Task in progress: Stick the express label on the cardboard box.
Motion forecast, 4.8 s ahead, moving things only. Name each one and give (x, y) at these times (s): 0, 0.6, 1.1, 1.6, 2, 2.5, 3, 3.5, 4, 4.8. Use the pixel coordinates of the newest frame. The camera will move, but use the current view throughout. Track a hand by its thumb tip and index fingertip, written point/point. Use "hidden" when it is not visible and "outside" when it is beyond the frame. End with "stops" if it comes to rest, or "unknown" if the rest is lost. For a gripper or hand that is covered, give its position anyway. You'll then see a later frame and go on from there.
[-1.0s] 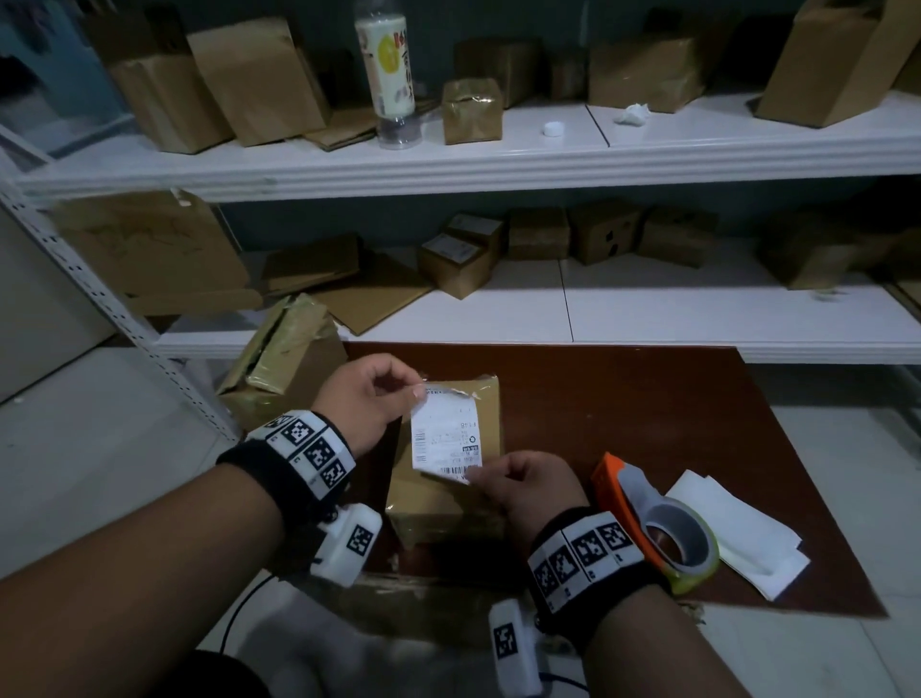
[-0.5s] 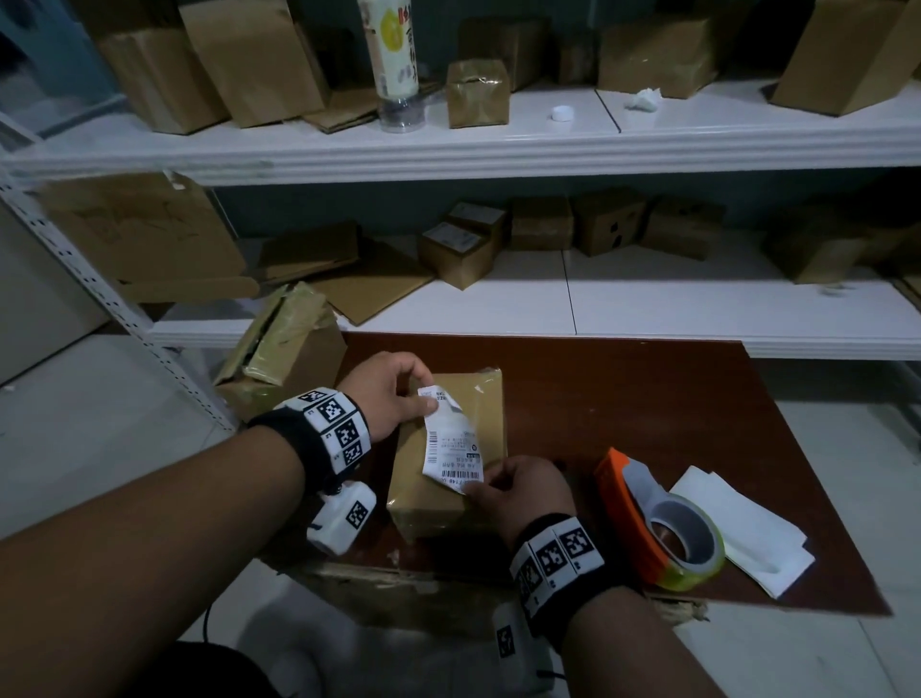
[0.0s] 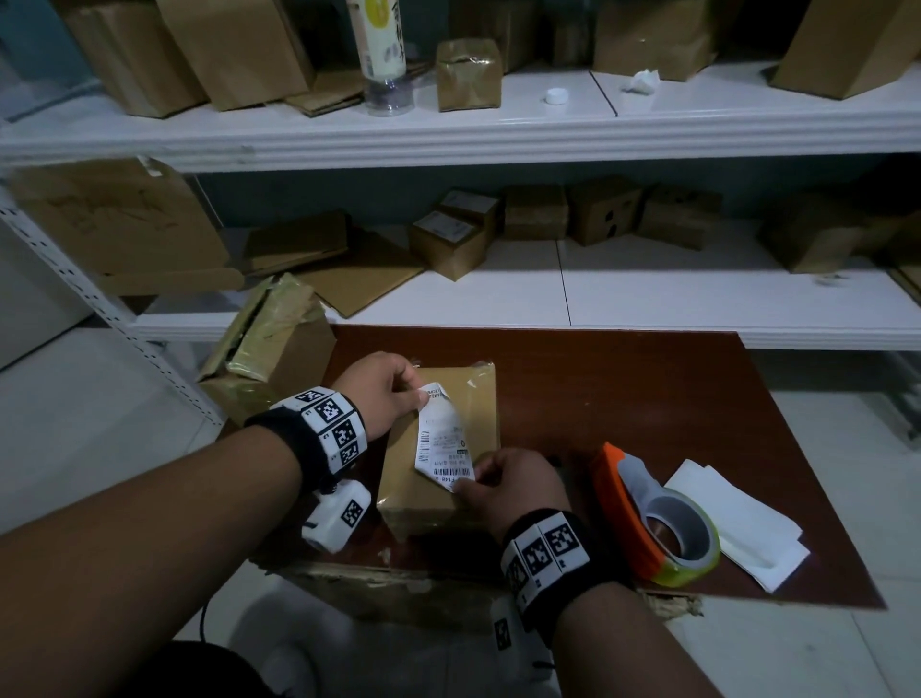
white express label: (442, 438) (448, 447) (447, 449) (447, 446) (449, 445) (460, 450) (467, 441) (454, 445) stops
left hand: (428, 395)/(420, 396) (431, 421)/(419, 360) (433, 502)/(406, 400) (429, 495)/(433, 422) (435, 494)/(444, 397) (451, 476)/(484, 395) (465, 481)/(485, 409) (465, 474)/(431, 401) (439, 447)/(395, 386) (438, 473)/(400, 420)
right hand: (456, 480)/(469, 486) (457, 482)/(498, 464) (470, 466)/(499, 463) (462, 473)/(468, 457) (466, 475)/(490, 422) (482, 459)/(496, 443) (482, 460)/(493, 444) (485, 459)/(494, 446) (481, 462)/(482, 448) (465, 471)/(470, 442)

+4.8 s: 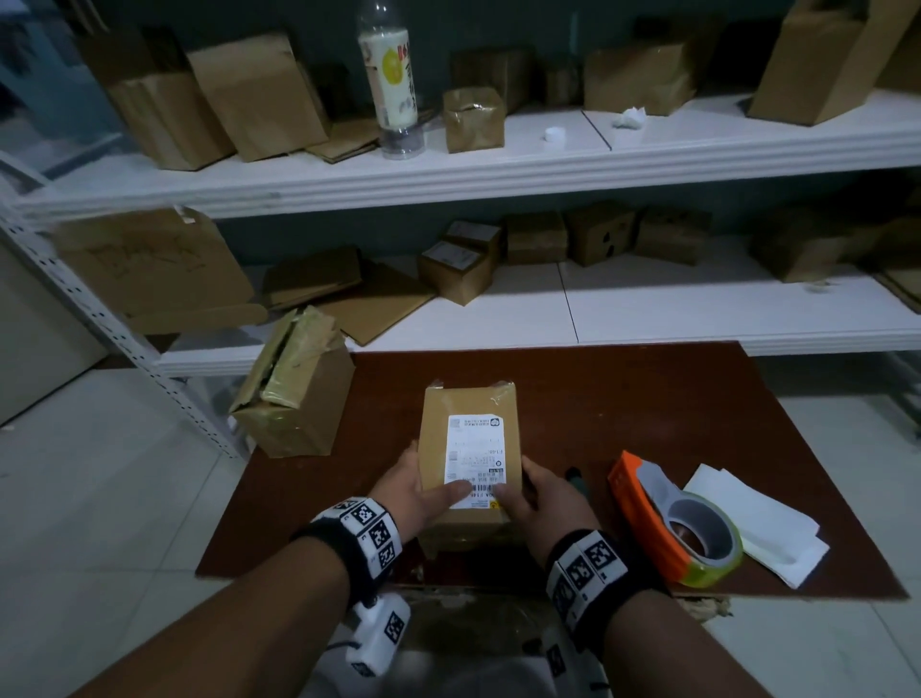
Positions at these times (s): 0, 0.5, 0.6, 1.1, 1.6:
white express label: (476, 458) (476, 463) (475, 462) (459, 456) (493, 436)
small taped cardboard box: (471, 462) (470, 467) (467, 469) (437, 460) (453, 449)
left hand: (468, 486)/(426, 438) (461, 476)/(439, 459) (461, 476)/(437, 456) (413, 452)/(383, 437) (455, 464)/(414, 416)
right hand: (494, 482)/(496, 454) (496, 488)/(500, 454) (500, 490)/(515, 452) (490, 482)/(506, 447) (489, 472)/(481, 470)

